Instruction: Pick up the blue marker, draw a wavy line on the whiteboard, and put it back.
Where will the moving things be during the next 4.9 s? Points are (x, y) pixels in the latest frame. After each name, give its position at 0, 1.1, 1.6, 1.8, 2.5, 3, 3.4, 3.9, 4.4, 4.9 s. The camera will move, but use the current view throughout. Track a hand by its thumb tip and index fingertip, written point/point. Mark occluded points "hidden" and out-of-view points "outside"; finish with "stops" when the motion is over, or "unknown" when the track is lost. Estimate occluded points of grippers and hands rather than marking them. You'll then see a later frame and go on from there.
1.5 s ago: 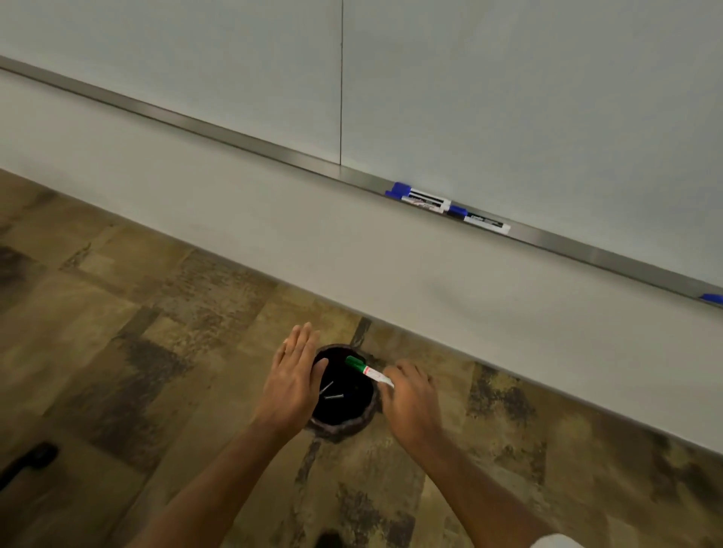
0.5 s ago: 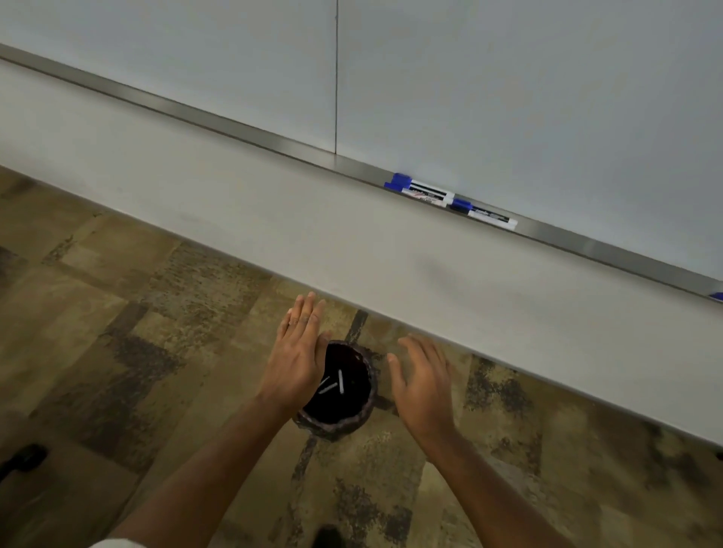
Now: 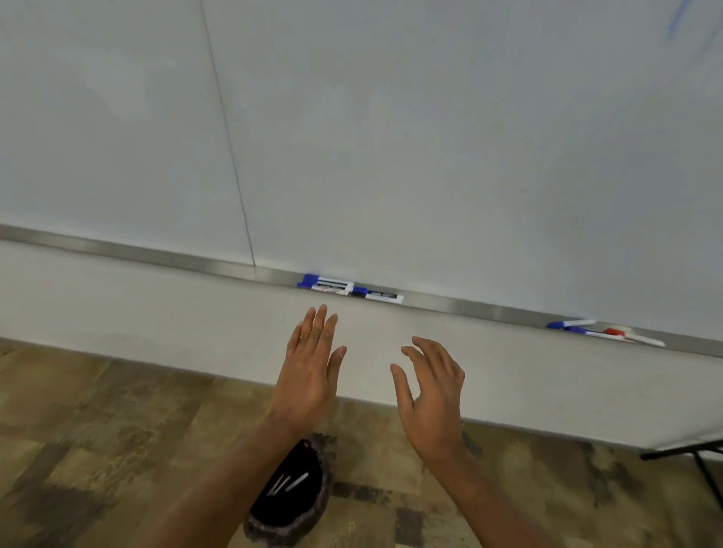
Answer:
blue marker with white barrel: (572, 323) (555, 330) (550, 335) (553, 319) (567, 238) (585, 142) (604, 109) (611, 132) (637, 102) (632, 31)
left hand: (341, 347)/(332, 312) (576, 247)/(570, 208) (562, 210)/(552, 175) (557, 203)/(549, 169) unknown
right hand: (397, 367)/(401, 352) (600, 329)/(597, 316) (565, 343)/(564, 335) unknown

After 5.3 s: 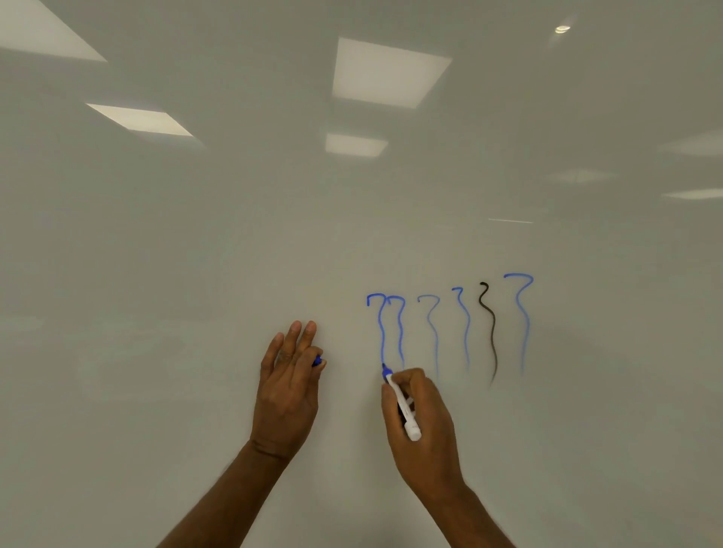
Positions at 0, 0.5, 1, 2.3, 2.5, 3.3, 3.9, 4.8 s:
blue marker with white barrel: (401, 403) (401, 477) (374, 503) outside outside outside outside outside
left hand: (319, 358)/(313, 331) (315, 392)/(332, 381) (322, 446)/(343, 425) outside outside outside outside outside
right hand: (391, 387)/(389, 392) (379, 484)/(374, 450) (371, 512)/(352, 473) outside outside outside outside outside

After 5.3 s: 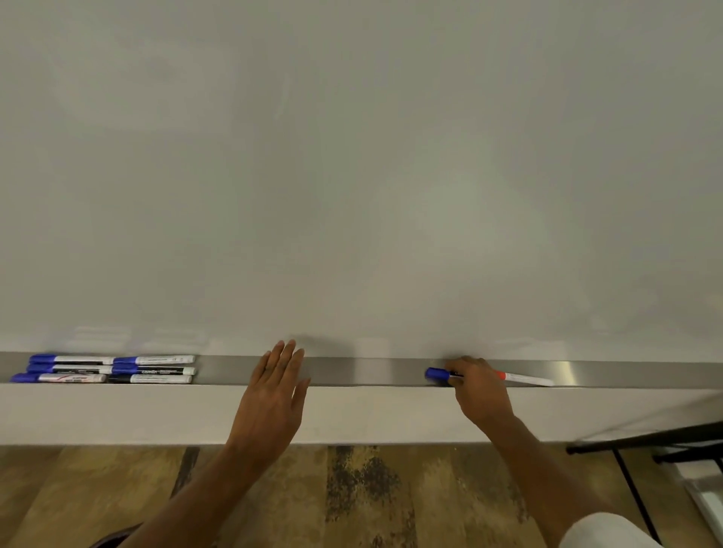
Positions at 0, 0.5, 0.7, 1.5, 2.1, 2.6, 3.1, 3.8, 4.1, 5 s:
blue marker with black-and-white barrel: (458, 376) (398, 340) (373, 324) (275, 122) outside hidden outside hidden hidden (76, 325)
left hand: (305, 380)/(298, 352) (337, 345)/(331, 320) (354, 310)/(357, 300) (227, 41)/(296, 82) unknown
right hand: (457, 376)/(445, 368) (402, 347)/(398, 333) (369, 329)/(366, 309) (249, 102)/(268, 249) unknown

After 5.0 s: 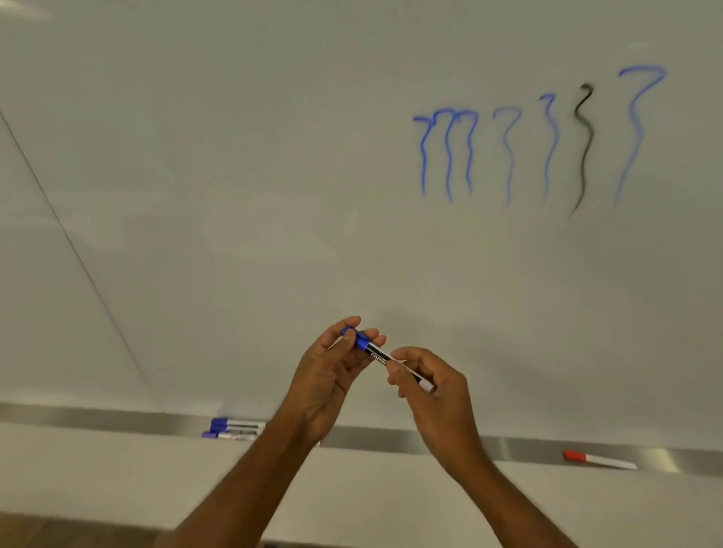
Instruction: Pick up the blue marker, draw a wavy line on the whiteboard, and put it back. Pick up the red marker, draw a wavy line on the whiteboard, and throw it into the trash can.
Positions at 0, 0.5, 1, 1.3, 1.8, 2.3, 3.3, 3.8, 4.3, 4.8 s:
blue marker with black-and-white barrel: (391, 362) (365, 431) (354, 443) (347, 445) (352, 443) (358, 449) stops
red-capped marker: (600, 461) (600, 461) (600, 461) (600, 461) (600, 461) (597, 460) (523, 415) (477, 337) (450, 307) (473, 234)
left hand: (348, 335)/(360, 324) (288, 436)/(289, 425) (325, 473)/(316, 439) (332, 472)/(329, 438) (348, 463)/(340, 433) (422, 450)/(411, 419) (502, 407)/(494, 392) (483, 323)/(498, 330) (405, 225)/(414, 223) (368, 172)/(366, 142)
right hand: (393, 365)/(389, 359) (377, 433)/(373, 435) (363, 440)/(362, 441) (357, 443)/(354, 441) (372, 438)/(371, 432) (557, 456)/(550, 442) (534, 412)/(530, 404) (485, 337)/(475, 346) (443, 285)/(439, 323) (461, 225)/(446, 199)

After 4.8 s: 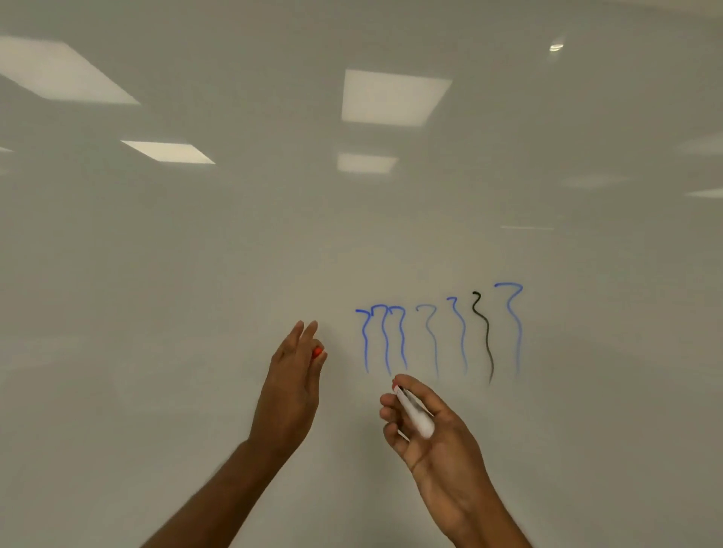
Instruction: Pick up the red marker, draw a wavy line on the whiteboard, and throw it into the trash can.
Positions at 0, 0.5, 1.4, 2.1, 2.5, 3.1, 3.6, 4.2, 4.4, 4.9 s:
red-capped marker: (413, 410) (355, 345) (385, 470) outside outside hidden hidden hidden hidden outside
left hand: (320, 356)/(317, 329) (322, 357)/(319, 328) (309, 399)/(324, 395) (383, 522)/(390, 496) outside outside outside unknown
right hand: (403, 410)/(389, 387) (342, 333)/(344, 327) (358, 471)/(353, 452) outside outside outside unknown

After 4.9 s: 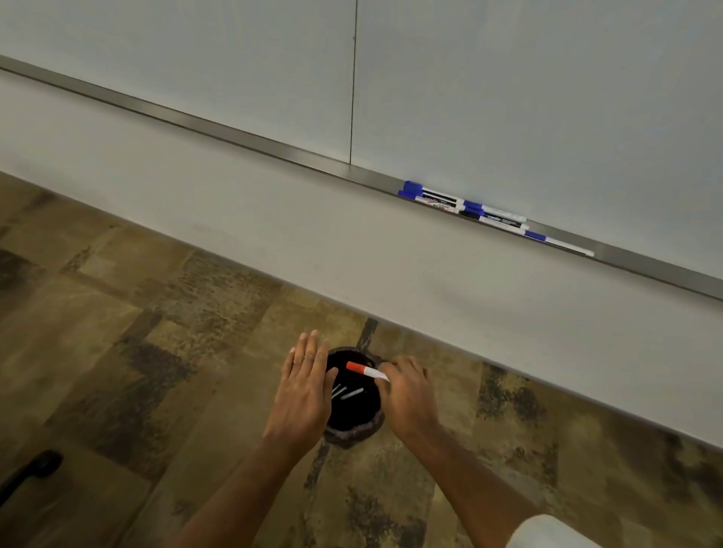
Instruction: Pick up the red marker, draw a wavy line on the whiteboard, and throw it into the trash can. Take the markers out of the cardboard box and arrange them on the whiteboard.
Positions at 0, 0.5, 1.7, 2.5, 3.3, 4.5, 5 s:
red-capped marker: (369, 372) (343, 367) hidden hidden hidden hidden hidden
left hand: (330, 367)/(324, 336) (330, 345)/(323, 317) outside unknown
right hand: (378, 375)/(379, 369) (387, 368)/(391, 357) outside unknown

